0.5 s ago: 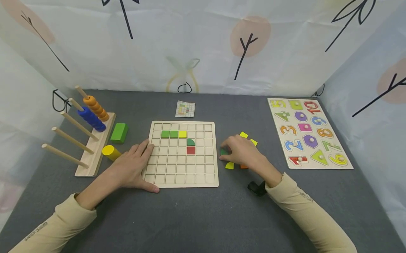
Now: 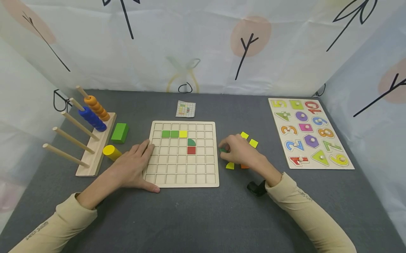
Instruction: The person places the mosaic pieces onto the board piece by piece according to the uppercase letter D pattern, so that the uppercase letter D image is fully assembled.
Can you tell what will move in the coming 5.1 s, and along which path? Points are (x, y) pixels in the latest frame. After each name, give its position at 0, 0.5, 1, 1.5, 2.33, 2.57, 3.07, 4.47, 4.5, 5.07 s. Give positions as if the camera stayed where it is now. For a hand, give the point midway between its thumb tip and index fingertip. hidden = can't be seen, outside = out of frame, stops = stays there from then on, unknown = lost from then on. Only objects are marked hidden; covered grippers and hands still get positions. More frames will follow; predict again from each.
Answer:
green quarter-circle tile: (223, 150) (227, 146) (230, 151) (230, 150) (225, 148) (220, 150) (207, 151) (192, 158) stops
right hand: (220, 152) (226, 147) (228, 147) (227, 151) (220, 151) (215, 153) (202, 156) (188, 163) stops

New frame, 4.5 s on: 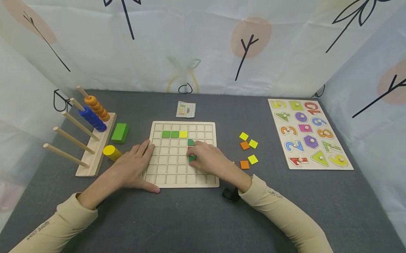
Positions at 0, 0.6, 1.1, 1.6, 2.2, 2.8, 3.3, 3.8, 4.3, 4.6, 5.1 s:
yellow quarter-circle tile: (231, 166) (231, 166) (231, 166) (231, 166) (231, 167) (228, 165) (229, 166) (227, 166) (223, 164) (215, 164) (200, 167)
right hand: (189, 163) (188, 161) (189, 159) (210, 153) (229, 170) (224, 168) (227, 171) (223, 170) (219, 168) (211, 168) (197, 170)

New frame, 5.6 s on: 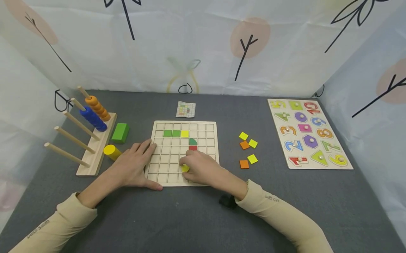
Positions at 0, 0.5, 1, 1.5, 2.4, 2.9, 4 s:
right hand: (182, 171) (182, 171) (181, 170) (181, 168) (215, 164) (234, 168) (240, 169)

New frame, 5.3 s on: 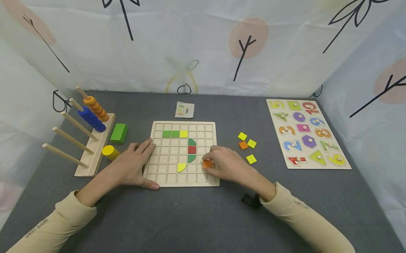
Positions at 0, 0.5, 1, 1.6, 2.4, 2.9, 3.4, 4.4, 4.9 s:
orange square tile: (207, 164) (187, 165) (172, 168) stops
orange square tile: (243, 145) (243, 145) (243, 145) (243, 145) (243, 145) (243, 146) (242, 146) (241, 148) (230, 150)
right hand: (203, 167) (183, 169) (169, 171) (168, 172) (188, 157) (215, 152) (236, 149) (237, 149) (226, 152)

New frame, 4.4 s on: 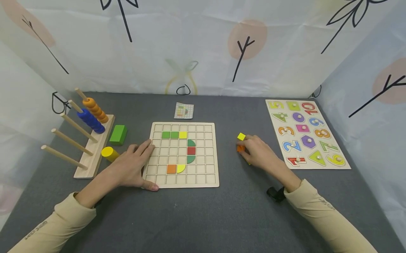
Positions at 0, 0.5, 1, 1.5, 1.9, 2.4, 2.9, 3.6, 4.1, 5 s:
orange square tile: (240, 148) (229, 150) (225, 151) (212, 152) (195, 153) (173, 160) (163, 169) stops
right hand: (237, 150) (226, 152) (221, 153) (207, 154) (189, 156) (169, 163) (159, 171) (159, 172) (157, 172) (181, 150)

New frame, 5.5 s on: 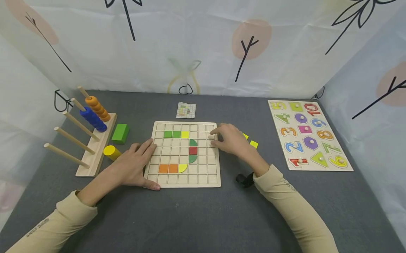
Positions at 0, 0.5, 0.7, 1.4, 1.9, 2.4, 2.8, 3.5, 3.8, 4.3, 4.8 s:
yellow square tile: (246, 136) (246, 136) (244, 136) (244, 137) (236, 136) (219, 137) (201, 142) (171, 154) (167, 158) stops
right hand: (210, 139) (234, 135) (240, 136) (240, 137) (233, 136) (215, 138) (196, 143) (167, 155) (164, 161) stops

